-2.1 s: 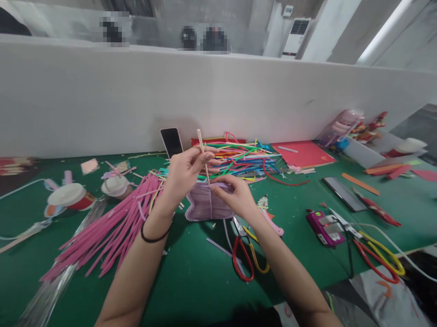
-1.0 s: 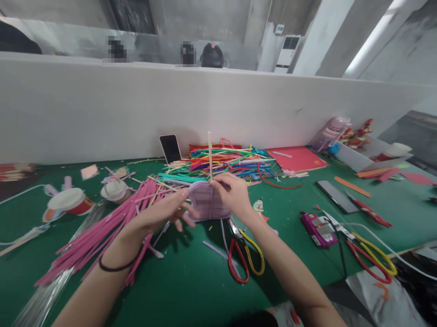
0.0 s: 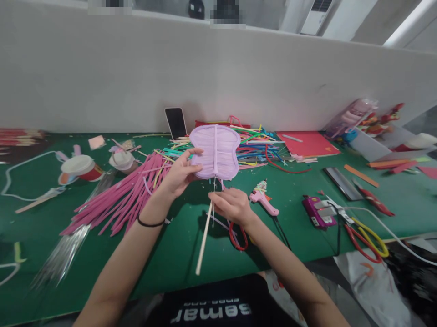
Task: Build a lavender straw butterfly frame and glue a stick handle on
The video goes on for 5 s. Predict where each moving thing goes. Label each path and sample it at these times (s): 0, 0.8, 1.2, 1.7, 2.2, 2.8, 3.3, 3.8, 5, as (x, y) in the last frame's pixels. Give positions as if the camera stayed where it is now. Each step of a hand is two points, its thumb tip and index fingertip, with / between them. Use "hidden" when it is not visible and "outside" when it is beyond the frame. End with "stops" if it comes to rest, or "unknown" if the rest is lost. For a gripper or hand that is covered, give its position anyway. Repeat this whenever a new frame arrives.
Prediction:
lavender straw butterfly frame: (215, 152) (184, 123) (185, 127) (199, 135) (202, 135) (201, 136) (196, 172) (199, 186) (196, 179)
wooden stick: (205, 236) (206, 225) (215, 200) (204, 187) (206, 186) (213, 185) (267, 203) (246, 157) (261, 145)
left hand: (206, 168)/(201, 153) (184, 150)/(170, 125) (184, 151)/(164, 123) (196, 153)/(179, 129) (198, 154)/(183, 130) (199, 154)/(194, 138) (188, 178)/(188, 173) (178, 187)/(182, 182) (210, 145)/(215, 153)
right hand: (212, 203)/(205, 202) (197, 217)/(204, 214) (210, 185)/(206, 188) (203, 172)/(202, 170) (204, 170)/(203, 169) (206, 167)/(208, 167) (242, 176)/(231, 163) (225, 146)/(223, 142) (218, 137)/(215, 141)

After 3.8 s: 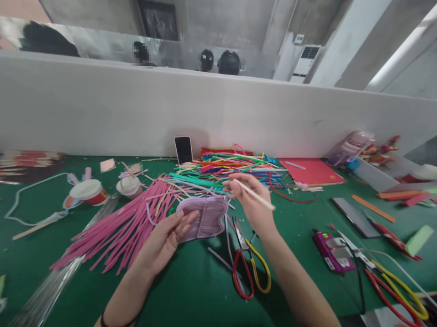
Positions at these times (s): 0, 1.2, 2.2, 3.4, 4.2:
lavender straw butterfly frame: (203, 217) (203, 216) (208, 227) (200, 226) (206, 222)
wooden stick: (253, 194) (268, 189) (329, 131) (234, 143) (276, 154)
left hand: (182, 217)/(187, 213) (218, 182)/(222, 189) (208, 183)/(217, 186) (205, 183)/(206, 185) (209, 213)/(209, 209)
right hand: (232, 182)/(230, 177) (226, 178)/(224, 181) (263, 126)/(254, 127) (213, 177)/(220, 175) (248, 175)/(249, 174)

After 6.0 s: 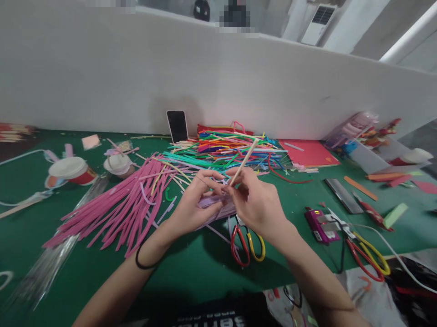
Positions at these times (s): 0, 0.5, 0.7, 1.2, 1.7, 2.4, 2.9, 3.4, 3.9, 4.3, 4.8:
lavender straw butterfly frame: (217, 207) (217, 208) (218, 207) (218, 209) (222, 214) (228, 213) (204, 194) (191, 212) (199, 223) (216, 241) (210, 235)
wooden stick: (243, 163) (235, 164) (232, 164) (229, 165) (221, 163) (240, 164) (255, 194) (259, 257) (265, 258) (266, 233) (257, 220)
left hand: (222, 202)/(220, 194) (223, 194)/(217, 197) (222, 193)/(218, 196) (223, 193)/(222, 196) (238, 201)/(233, 201) (241, 204)/(241, 201) (204, 207)/(217, 190) (199, 236)/(214, 221) (202, 243)/(218, 230) (230, 242)/(228, 231) (216, 238)/(217, 231)
right hand: (230, 187)/(227, 177) (229, 187)/(234, 165) (234, 179)/(237, 169) (226, 184)/(214, 177) (227, 186)/(221, 183) (237, 187)/(237, 190) (234, 198)/(225, 198) (236, 251)/(232, 239) (242, 255)/(237, 245) (244, 246)/(235, 236) (245, 233)/(232, 234)

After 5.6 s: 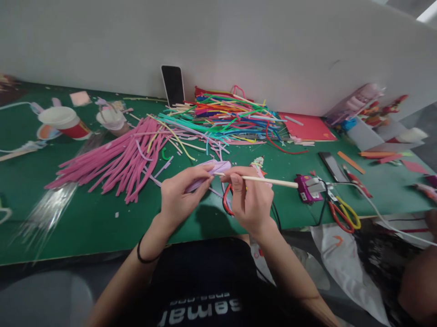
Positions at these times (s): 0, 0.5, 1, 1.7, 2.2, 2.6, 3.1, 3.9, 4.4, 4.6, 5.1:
lavender straw butterfly frame: (207, 174) (205, 173) (209, 174) (190, 175) (188, 175) (179, 179) stops
wooden stick: (258, 179) (260, 212) (257, 208) (222, 218) (224, 218) (220, 213) (218, 211) stops
left hand: (211, 181)/(213, 177) (215, 193)/(218, 193) (218, 195)/(223, 194) (203, 204)/(211, 192) (208, 182)/(214, 174) (208, 184)/(205, 174) (206, 182)/(204, 173) (205, 181)/(211, 171) stops
right hand: (234, 178)/(222, 178) (239, 204)/(233, 197) (240, 199)/(232, 192) (219, 219)/(212, 207) (229, 227)/(219, 215) (229, 223)/(223, 213) (222, 216)/(218, 211) stops

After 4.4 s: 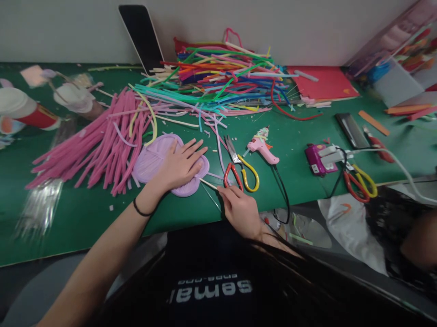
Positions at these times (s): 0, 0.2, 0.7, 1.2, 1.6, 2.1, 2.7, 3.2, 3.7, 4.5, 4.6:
lavender straw butterfly frame: (170, 164) (170, 164) (171, 164) (170, 165) (164, 166) (165, 166) (164, 164) (150, 163) (152, 164) (157, 175) (157, 175)
wooden stick: (218, 190) (219, 189) (219, 191) (217, 191) (218, 191) (223, 193) (226, 185) (221, 191) (221, 191) (210, 183) (207, 172)
pink hot glue gun: (262, 146) (262, 146) (262, 146) (262, 146) (262, 146) (262, 146) (262, 146) (262, 146) (257, 144) (293, 147) (291, 149)
left hand: (202, 163)/(208, 150) (201, 164)/(208, 151) (201, 163)/(208, 150) (202, 164)/(208, 150) (200, 164)/(206, 149) (196, 180)/(192, 180) (192, 185)/(190, 178) (173, 182)/(183, 168) (148, 113)/(157, 118) (210, 162)/(211, 167) (208, 157)/(211, 161)
right hand: (224, 195)/(216, 190) (225, 196)/(218, 191) (224, 198)/(217, 192) (221, 197)/(215, 194) (224, 196)/(217, 194) (228, 198)/(223, 198) (228, 192)/(226, 190) (250, 177)/(249, 178) (253, 151)/(263, 145) (279, 151)/(273, 159) (280, 151)/(269, 159)

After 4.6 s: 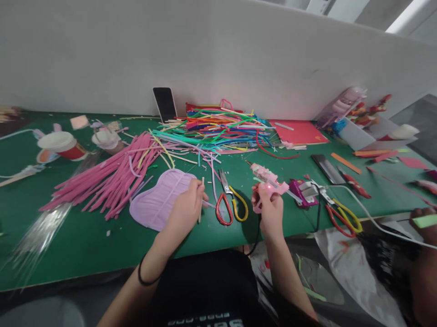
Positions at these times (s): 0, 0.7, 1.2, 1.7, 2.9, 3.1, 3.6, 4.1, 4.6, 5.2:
wooden stick: (201, 201) (198, 188) (196, 189) (193, 188) (199, 192) (209, 191) (216, 192) (221, 199) (198, 186) (200, 189)
pink hot glue gun: (269, 183) (254, 195) (257, 193) (255, 193) (249, 191) (251, 189) (259, 189) (257, 190) (253, 196) (252, 196)
left hand: (204, 188)/(206, 191) (202, 189)/(204, 187) (182, 174)/(185, 174) (181, 176)/(184, 171) (205, 196)/(196, 192) (201, 188)/(194, 186) (202, 191)/(203, 188) (220, 204)/(223, 193) (195, 191)/(202, 187) (198, 192)/(204, 189)
right hand: (260, 185)/(254, 191) (238, 202)/(242, 208) (240, 200)/(248, 210) (239, 200)/(246, 208) (233, 197)/(231, 200) (231, 197)/(229, 194) (239, 195)/(239, 194) (234, 196)/(233, 197) (237, 208)/(247, 217) (240, 208)/(242, 213)

